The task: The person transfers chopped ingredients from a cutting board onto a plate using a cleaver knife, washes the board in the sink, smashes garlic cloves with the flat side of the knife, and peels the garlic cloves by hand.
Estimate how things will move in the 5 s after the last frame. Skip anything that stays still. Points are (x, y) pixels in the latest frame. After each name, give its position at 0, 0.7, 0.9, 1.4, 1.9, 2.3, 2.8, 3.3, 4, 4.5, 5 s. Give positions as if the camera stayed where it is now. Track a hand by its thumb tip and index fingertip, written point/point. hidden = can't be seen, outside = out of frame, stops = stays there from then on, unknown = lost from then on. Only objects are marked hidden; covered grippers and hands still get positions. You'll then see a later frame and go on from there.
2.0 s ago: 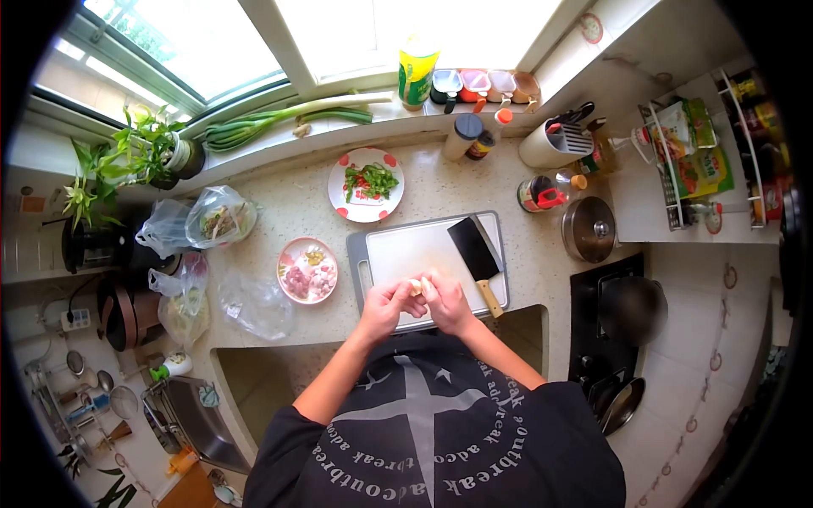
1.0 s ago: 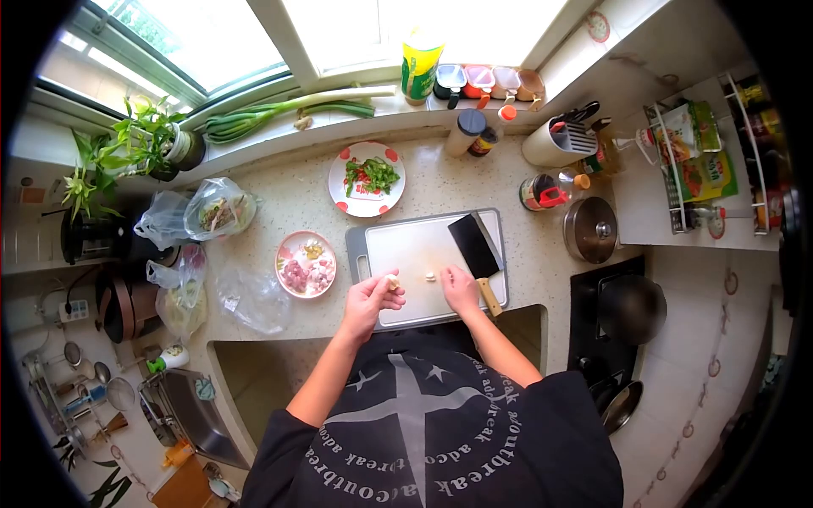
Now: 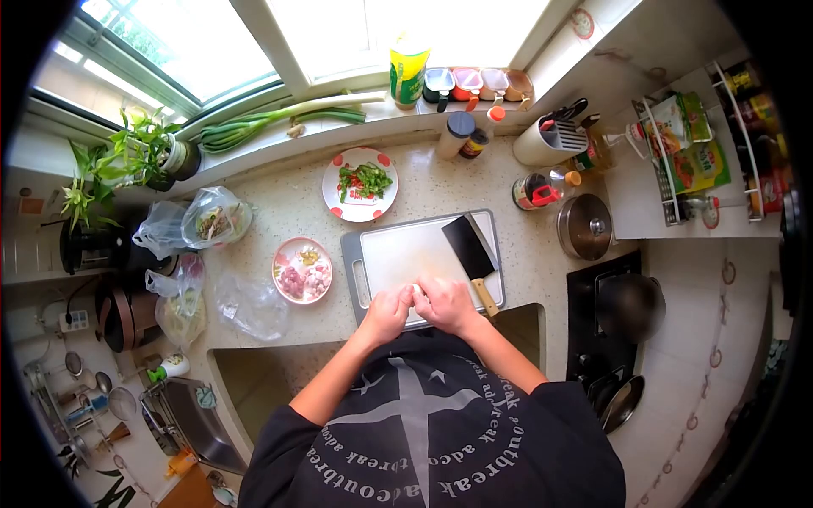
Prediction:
garlic bulb core with stem: (413, 291) (415, 290) (415, 288) (411, 287) (415, 289) (405, 289) (392, 286) (404, 289) (418, 285) (423, 282) (425, 280)
left hand: (413, 288)/(417, 297) (414, 291)/(407, 294) (412, 290)/(407, 292) (410, 291)/(408, 294) (413, 288)/(414, 295) (398, 283)/(408, 298) (384, 280)/(398, 289) (395, 284)/(409, 296) (411, 290)/(420, 275) (410, 282)/(423, 285) (415, 282)/(424, 279)
right hand: (415, 291)/(423, 290) (417, 296)/(424, 290) (416, 292)/(423, 290) (415, 293)/(422, 294) (414, 290)/(421, 290) (423, 286)/(420, 291) (431, 281)/(442, 279) (402, 298)/(411, 279) (415, 292)/(420, 280) (418, 290)/(424, 280) (423, 285)/(427, 275)

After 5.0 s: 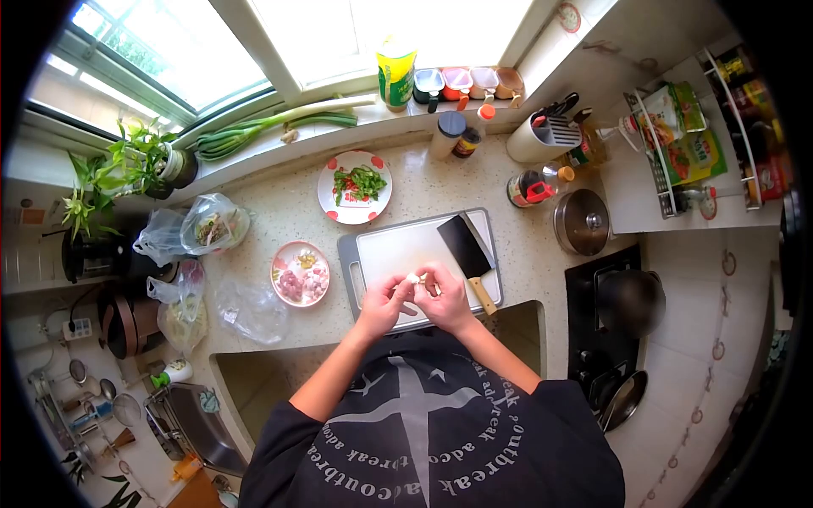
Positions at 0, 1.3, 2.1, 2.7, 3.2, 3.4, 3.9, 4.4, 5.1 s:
garlic bulb core with stem: (418, 279) (407, 287) (426, 288) (432, 287) (435, 287) (436, 287) (447, 283) (457, 282) (352, 258)
left hand: (408, 282)/(418, 278) (404, 291)/(405, 289) (398, 275)/(407, 275) (399, 271)/(408, 273) (401, 269)/(410, 270) (415, 274)/(419, 272) (410, 277)/(416, 274) (409, 283)/(407, 276) (308, 313)/(306, 308)
right hand: (416, 284)/(419, 275) (405, 287)/(407, 284) (413, 285)/(416, 275) (417, 282)/(420, 276) (425, 281)/(425, 273) (427, 280)/(426, 275) (437, 274)/(434, 275) (447, 279)/(448, 276) (344, 265)/(344, 262)

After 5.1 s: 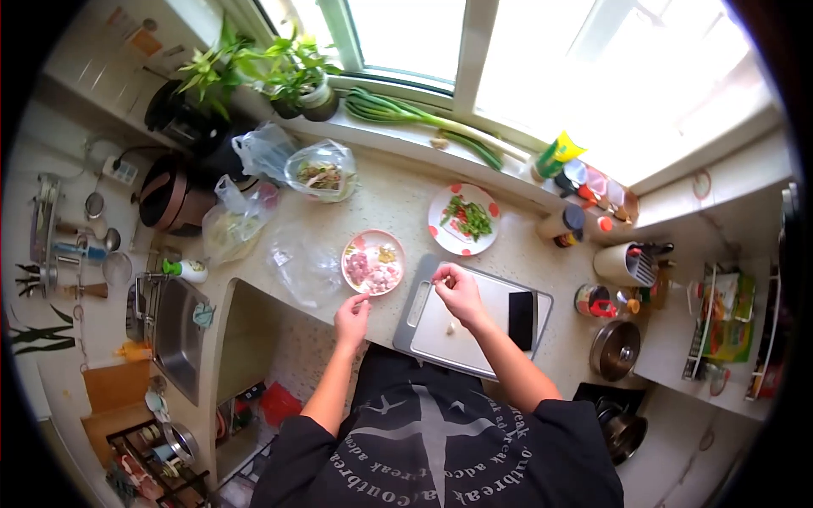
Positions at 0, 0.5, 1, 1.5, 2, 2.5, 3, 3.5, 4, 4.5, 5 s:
cleaver with wooden handle: (521, 331) (521, 331) (521, 331) (521, 331) (521, 331) (521, 331) (530, 355) (534, 357) (506, 346) stops
garlic bulb core with stem: (445, 281) (307, 169) hidden hidden hidden hidden hidden hidden hidden hidden hidden
left hand: (366, 302)/(366, 296) (299, 276)/(301, 269) (276, 265)/(279, 258) (300, 257)/(305, 251) (406, 326)/(412, 312) (449, 374)/(452, 360) (476, 350)/(472, 338) (489, 338)/(489, 324) (479, 321)/(480, 309) (539, 334)/(545, 307) (537, 339)/(544, 310)
right hand: (435, 283)/(436, 281) (313, 174)/(311, 167) (307, 170)/(303, 164) (366, 255)/(368, 241) (492, 380)/(508, 376) (505, 377)/(519, 373) (504, 395)/(512, 393) (507, 392)/(513, 396) (486, 379)/(494, 386) (487, 379)/(484, 388) (482, 378)/(475, 392)

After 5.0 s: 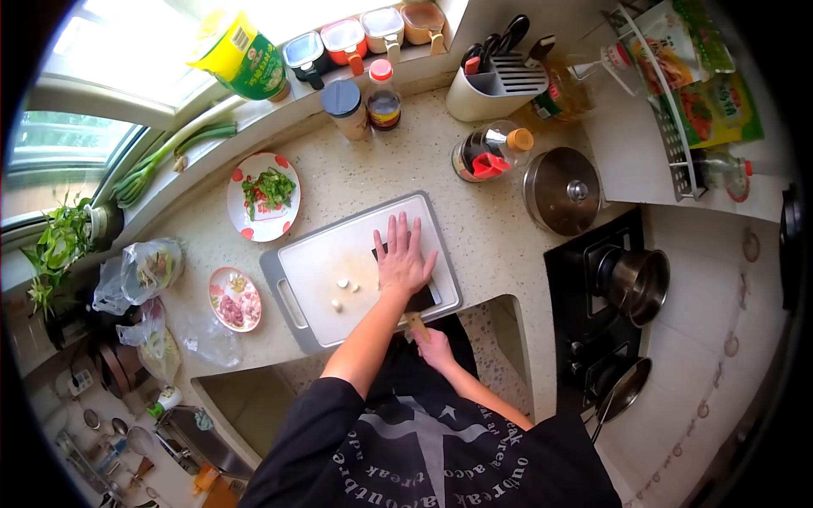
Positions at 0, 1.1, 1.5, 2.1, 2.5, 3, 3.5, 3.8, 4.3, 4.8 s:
cleaver with wooden handle: (408, 286) (409, 282) (408, 285) (388, 291) (386, 290) (386, 289) (358, 297) stops
left hand: (434, 254)/(414, 218) (439, 256)/(423, 220) (422, 251)/(409, 218) (381, 267)/(353, 240) (412, 257)/(399, 226) (412, 254)/(398, 221) (375, 256)/(356, 228) stops
right hand: (411, 330)/(418, 344) (411, 331)/(417, 345) (408, 333)/(418, 332) (400, 334)/(409, 342) (398, 331)/(405, 342) (395, 330)/(404, 344) (379, 337)/(387, 348) (373, 335)/(381, 348) stops

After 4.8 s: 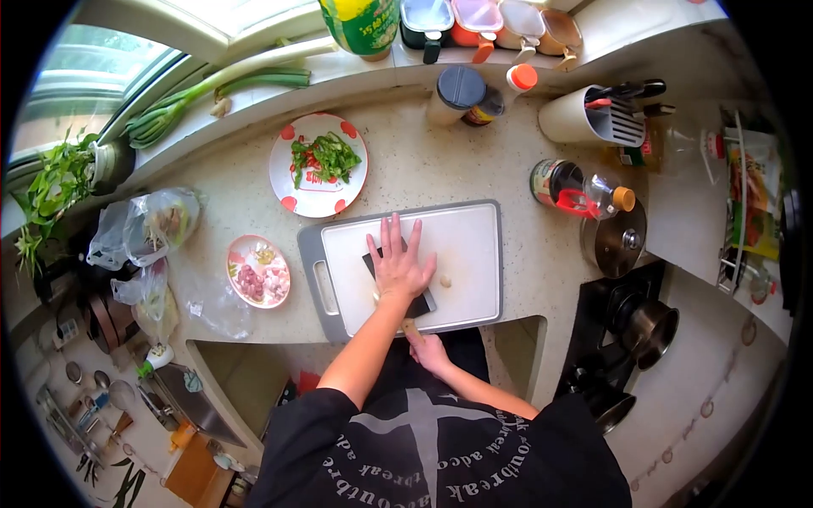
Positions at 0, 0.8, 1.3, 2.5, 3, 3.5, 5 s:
cleaver with wooden handle: (401, 292) (377, 314) (377, 310) (461, 232) (467, 234) (467, 240) (456, 252)
right hand: (407, 329)/(412, 353) (394, 349)/(403, 362) (393, 347)/(406, 363) (465, 285)/(474, 301) (474, 282)/(481, 293) (478, 285)/(488, 286) (375, 292)/(376, 294)

